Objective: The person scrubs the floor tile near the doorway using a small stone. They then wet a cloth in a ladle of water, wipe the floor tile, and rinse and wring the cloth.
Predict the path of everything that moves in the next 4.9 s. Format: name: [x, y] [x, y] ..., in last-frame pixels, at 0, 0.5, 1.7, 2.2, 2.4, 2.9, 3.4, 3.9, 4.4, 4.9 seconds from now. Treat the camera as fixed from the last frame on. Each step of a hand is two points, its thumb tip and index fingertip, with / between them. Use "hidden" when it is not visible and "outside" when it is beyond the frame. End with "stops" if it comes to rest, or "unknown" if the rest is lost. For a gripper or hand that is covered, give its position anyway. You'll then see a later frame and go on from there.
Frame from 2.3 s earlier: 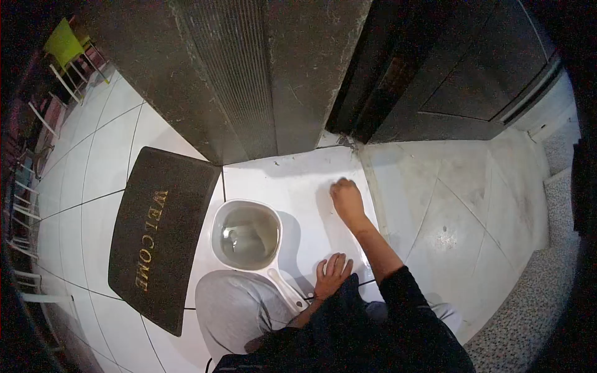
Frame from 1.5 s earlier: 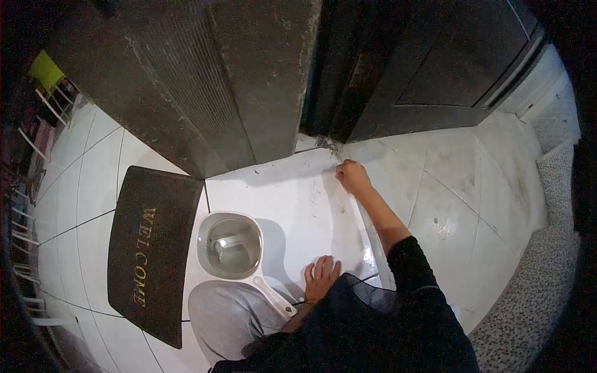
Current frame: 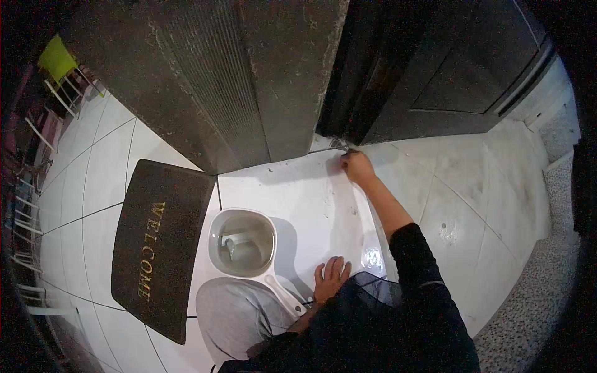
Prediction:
small pale stone: [346, 155] [341, 158] hidden [417, 285] [386, 292] [377, 297] [374, 293] [353, 323] hidden hidden
grey-green cloth: [243, 249] [243, 249] [243, 249] [243, 249] [243, 249] [245, 239] [257, 242] [239, 248] [238, 238] [240, 235]
left hand: [346, 276]/[348, 265] [345, 275]/[347, 263] [356, 282]/[349, 268] [368, 304]/[368, 284] [344, 301]/[341, 282] [254, 245]/[244, 226] [264, 249]/[264, 239] [240, 248]/[234, 238] [231, 238]/[224, 228] [237, 235]/[225, 223]
right hand: [344, 164]/[342, 163] [342, 163]/[341, 162] [365, 228]/[367, 228] [405, 279]/[411, 270] [380, 288]/[382, 278] [372, 292]/[372, 284] [371, 289]/[371, 282] [315, 292]/[314, 274] [239, 249]/[237, 228] [239, 254]/[240, 230]

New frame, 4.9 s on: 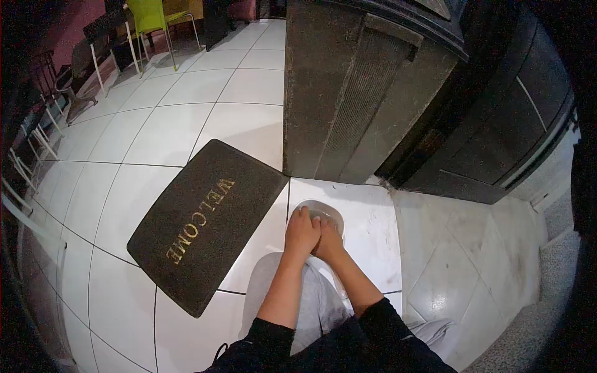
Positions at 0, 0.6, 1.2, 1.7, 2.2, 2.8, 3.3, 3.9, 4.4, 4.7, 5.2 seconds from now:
grey-green cloth: [314, 222] [315, 221] [314, 220] [314, 221] [314, 224] [314, 223] [313, 222] [353, 239] [390, 254] [396, 280] [394, 278]
left hand: [316, 219]/[305, 209] [317, 217]/[306, 211] [319, 216]/[306, 210] [318, 216]/[306, 210] [308, 222]/[306, 223] [309, 220]/[306, 224] [311, 204]/[306, 209] [315, 196]/[312, 195] [387, 263]/[394, 244] [392, 283]/[396, 272] [388, 269]/[393, 263]
right hand: [307, 237]/[314, 218] [306, 238]/[313, 228] [304, 242]/[309, 227] [305, 237]/[311, 230] [311, 231]/[313, 226] [315, 226]/[314, 219] [311, 224]/[313, 224] [305, 232]/[309, 231] [387, 255]/[388, 249] [395, 288]/[403, 272] [406, 286]/[410, 275]

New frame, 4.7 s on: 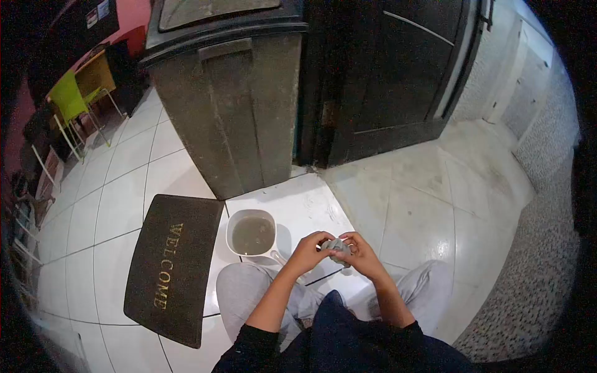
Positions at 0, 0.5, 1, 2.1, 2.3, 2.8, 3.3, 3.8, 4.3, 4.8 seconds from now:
grey-green cloth: [337, 248] [335, 247] [354, 246] [312, 256] [319, 248] [283, 210] [298, 197] [313, 180] [314, 183] [329, 205]
left hand: [334, 251]/[334, 241] [325, 241]/[328, 234] [326, 238]/[330, 233] [307, 228]/[296, 207] [305, 229]/[296, 209] [310, 219]/[303, 204] [310, 223]/[305, 207] [316, 225]/[310, 211] stops
right hand: [336, 255]/[340, 238] [349, 249]/[349, 238] [355, 240]/[353, 231] [316, 257]/[315, 244] [302, 259]/[298, 243] [273, 218]/[271, 200] [288, 200]/[292, 185] [307, 180]/[312, 167] [307, 183]/[309, 170] [322, 208]/[326, 193]

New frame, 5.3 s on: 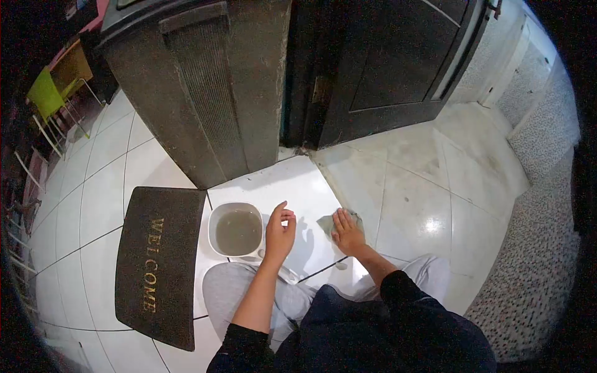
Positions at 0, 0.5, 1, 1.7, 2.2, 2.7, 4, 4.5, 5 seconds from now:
grey-green cloth: [340, 226] [351, 245] [289, 195] [230, 230] [239, 237] [240, 233] [226, 232] [236, 239] [230, 230]
left hand: [293, 218]/[286, 203] [268, 225]/[262, 213] [214, 218]/[207, 208] [206, 209]/[203, 203] [208, 208]/[204, 201] [208, 208]/[204, 200] [200, 207]/[199, 201] [202, 207]/[200, 201] [197, 210]/[195, 202]
right hand: [335, 231]/[337, 212] [358, 248]/[356, 240] [293, 194]/[288, 173] [236, 233]/[231, 225] [240, 238]/[240, 231] [235, 235]/[238, 223] [229, 228]/[221, 211] [243, 240]/[239, 235] [228, 236]/[223, 226]

